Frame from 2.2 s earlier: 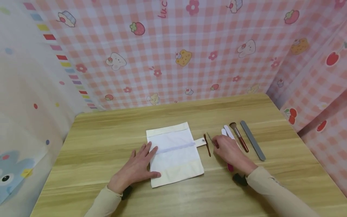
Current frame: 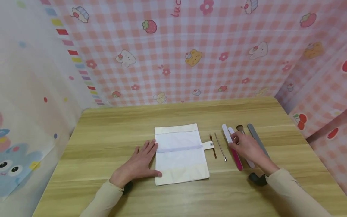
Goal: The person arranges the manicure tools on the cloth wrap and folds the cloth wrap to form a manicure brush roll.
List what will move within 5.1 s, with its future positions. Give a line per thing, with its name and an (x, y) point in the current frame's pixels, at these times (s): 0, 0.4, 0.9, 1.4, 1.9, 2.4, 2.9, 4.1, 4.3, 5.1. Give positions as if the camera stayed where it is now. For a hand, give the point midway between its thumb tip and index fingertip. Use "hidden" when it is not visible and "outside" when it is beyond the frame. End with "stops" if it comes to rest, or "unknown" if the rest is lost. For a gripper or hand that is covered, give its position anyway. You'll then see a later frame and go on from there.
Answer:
pink and white nail file: (232, 148) (225, 139) (211, 132) (195, 126) (180, 125) (170, 128) (167, 128) (166, 130) (166, 134) (166, 143)
right hand: (227, 140) (222, 130) (210, 126) (195, 121) (181, 120) (172, 120) (170, 115) (168, 115) (168, 119) (167, 129)

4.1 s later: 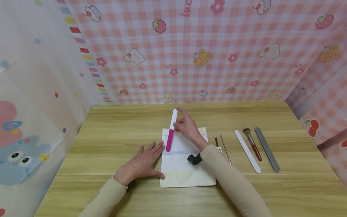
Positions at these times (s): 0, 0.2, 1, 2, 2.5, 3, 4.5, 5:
pink and white nail file: (172, 130) (171, 133) (171, 143) (169, 155) (170, 160) stops
right hand: (174, 115) (174, 118) (173, 129) (169, 136) (170, 141) (172, 139) (222, 135) (238, 135)

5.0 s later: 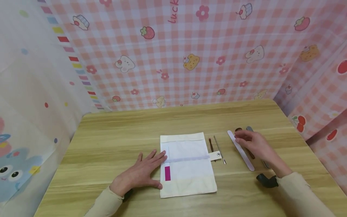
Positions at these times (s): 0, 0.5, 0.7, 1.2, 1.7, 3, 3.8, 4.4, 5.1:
white nail file: (241, 151) (242, 150) (241, 151) (239, 152) (238, 152) (236, 138) (205, 133) (188, 133) (178, 134)
right hand: (231, 135) (231, 139) (229, 140) (229, 143) (228, 144) (231, 127) (209, 123) (197, 121) (184, 122)

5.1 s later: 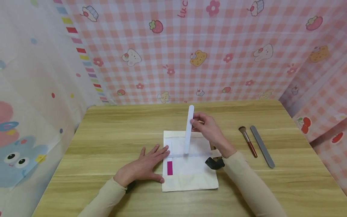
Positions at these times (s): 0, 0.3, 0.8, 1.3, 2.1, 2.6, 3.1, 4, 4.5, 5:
white nail file: (189, 130) (185, 129) (182, 130) (182, 133) (181, 138) (181, 141) (180, 144) (180, 149) (180, 153) (179, 156)
right hand: (189, 119) (186, 119) (183, 120) (183, 123) (180, 121) (181, 124) (179, 126) (178, 132) (179, 134) (178, 138)

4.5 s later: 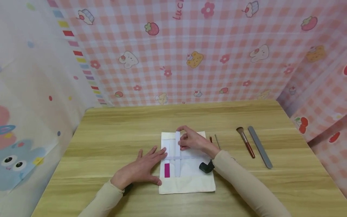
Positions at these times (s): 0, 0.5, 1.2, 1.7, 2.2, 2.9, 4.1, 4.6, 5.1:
white nail file: (178, 154) (177, 157) (177, 160) (180, 165) stops
right hand: (177, 135) (176, 139) (175, 142) (179, 137) (203, 132) (240, 125) (253, 132) (251, 134) (251, 135)

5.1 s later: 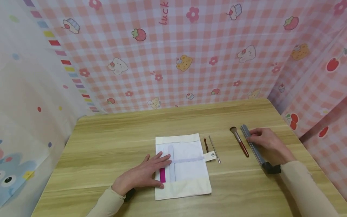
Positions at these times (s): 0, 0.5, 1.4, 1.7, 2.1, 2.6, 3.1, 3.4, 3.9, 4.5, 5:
gray nail file: (253, 145) (257, 139) (239, 124) (224, 125) (208, 128) (192, 131) (186, 132) (184, 132) (183, 133) (182, 136) (181, 138)
right hand: (244, 135) (252, 126) (240, 111) (226, 111) (210, 113) (196, 116) (189, 115) (187, 116) (185, 117) (182, 119) (182, 121)

